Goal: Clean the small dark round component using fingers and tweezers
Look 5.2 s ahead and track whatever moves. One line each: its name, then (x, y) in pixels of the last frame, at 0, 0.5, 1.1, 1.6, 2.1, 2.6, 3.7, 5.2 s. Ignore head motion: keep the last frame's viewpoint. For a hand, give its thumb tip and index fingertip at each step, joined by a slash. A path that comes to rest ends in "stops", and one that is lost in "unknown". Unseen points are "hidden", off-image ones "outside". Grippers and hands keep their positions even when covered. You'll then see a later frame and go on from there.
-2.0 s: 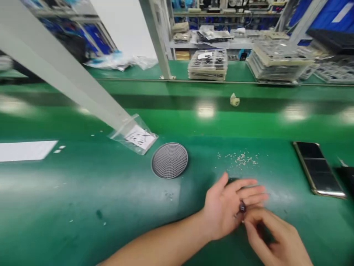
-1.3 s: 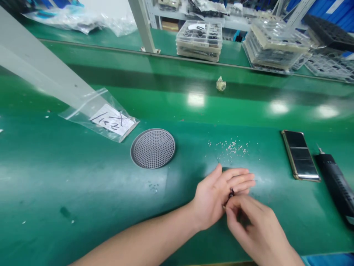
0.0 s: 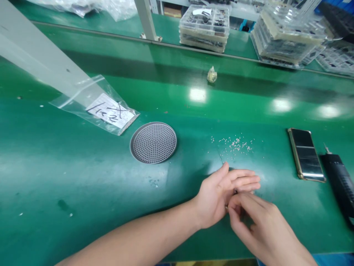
small dark round component with flex cable: (236, 192) (235, 191) (236, 191) (236, 192) (237, 196) (228, 178) (230, 180) (231, 181)
left hand: (234, 164)/(256, 176) (233, 163)/(256, 176) (234, 164)/(258, 178) (234, 164)/(257, 177) (224, 158)/(257, 173) (213, 144)/(242, 153) (221, 147)/(243, 155) (224, 149)/(245, 156)
right hand: (235, 207)/(238, 222) (233, 207)/(236, 220) (235, 206)/(235, 218) (233, 206)/(231, 215) (248, 205)/(238, 195) (247, 206)/(238, 199) (248, 212)/(240, 197) (250, 211)/(240, 199)

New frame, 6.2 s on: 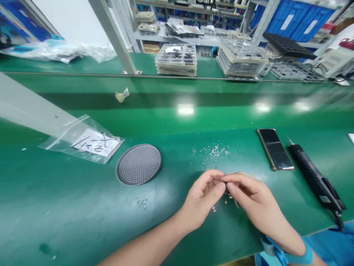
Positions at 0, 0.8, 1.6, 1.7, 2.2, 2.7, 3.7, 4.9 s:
small dark round component with flex cable: (226, 185) (223, 180) (221, 179) (222, 179) (222, 181) (222, 180) (224, 183) (223, 182)
left hand: (229, 184)/(227, 180) (230, 183)/(223, 188) (228, 181)/(223, 188) (228, 182)/(222, 189) (231, 183)/(222, 190) (229, 182)/(223, 189) (226, 184)/(227, 195) (225, 184)/(226, 195)
right hand: (229, 185)/(221, 184) (232, 195)/(225, 192) (233, 195)/(227, 197) (233, 196)/(227, 194) (232, 195)/(223, 196) (235, 193)/(232, 202) (231, 191)/(230, 200) (229, 191)/(228, 198)

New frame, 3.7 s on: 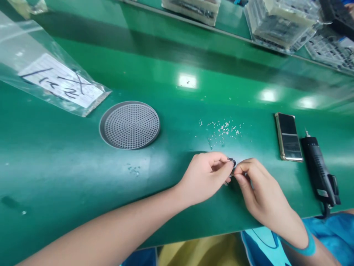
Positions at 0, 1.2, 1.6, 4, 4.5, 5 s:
small dark round component with flex cable: (232, 163) (230, 162) (230, 162) hidden hidden (244, 172)
right hand: (238, 173)/(236, 182) (236, 173)/(232, 180) (238, 171)/(241, 173) unknown

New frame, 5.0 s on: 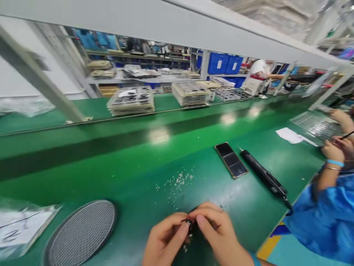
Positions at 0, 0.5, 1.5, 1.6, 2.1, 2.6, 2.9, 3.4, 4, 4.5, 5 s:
small dark round component with flex cable: (190, 222) (189, 226) (185, 214) (186, 213) (186, 213) (186, 213) (186, 214) (188, 216) (186, 214) (182, 212) (182, 213)
left hand: (188, 227)/(189, 231) (188, 226)/(193, 232) (187, 214)/(190, 223) (188, 214)/(190, 223) (188, 213)/(189, 224) (189, 213)/(190, 224) (188, 214)/(189, 226) (189, 216)/(189, 228) (186, 214)/(190, 225) (181, 214)/(189, 224) (178, 218)/(184, 217)
right hand: (194, 217)/(184, 223) (196, 216)/(190, 224) (194, 226)/(188, 232) (195, 227)/(188, 230) (195, 227)/(188, 231) (194, 228)/(188, 232) (195, 227)/(188, 230) (195, 225)/(193, 223) (196, 224)/(191, 224) (185, 209)/(183, 218) (186, 212)/(180, 212)

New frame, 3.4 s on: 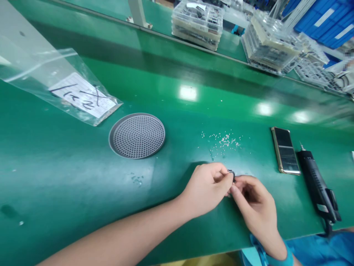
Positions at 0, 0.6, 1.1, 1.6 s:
left hand: (234, 176)/(232, 185) (242, 174)/(234, 184) (242, 172)/(236, 183) (228, 172)/(235, 175)
right hand: (234, 186)/(233, 183) (239, 187)/(233, 183) (240, 170)/(234, 175) (237, 172)/(234, 168)

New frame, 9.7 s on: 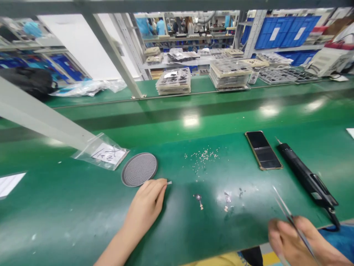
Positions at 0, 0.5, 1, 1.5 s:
small dark round component with flex cable: (227, 198) (226, 196) (226, 200) (200, 162)
metal tweezers: hidden (301, 232) (313, 222) (216, 155)
left hand: (165, 186)/(169, 184) (224, 201)/(227, 194) (226, 197)/(225, 200) (199, 165)/(196, 163)

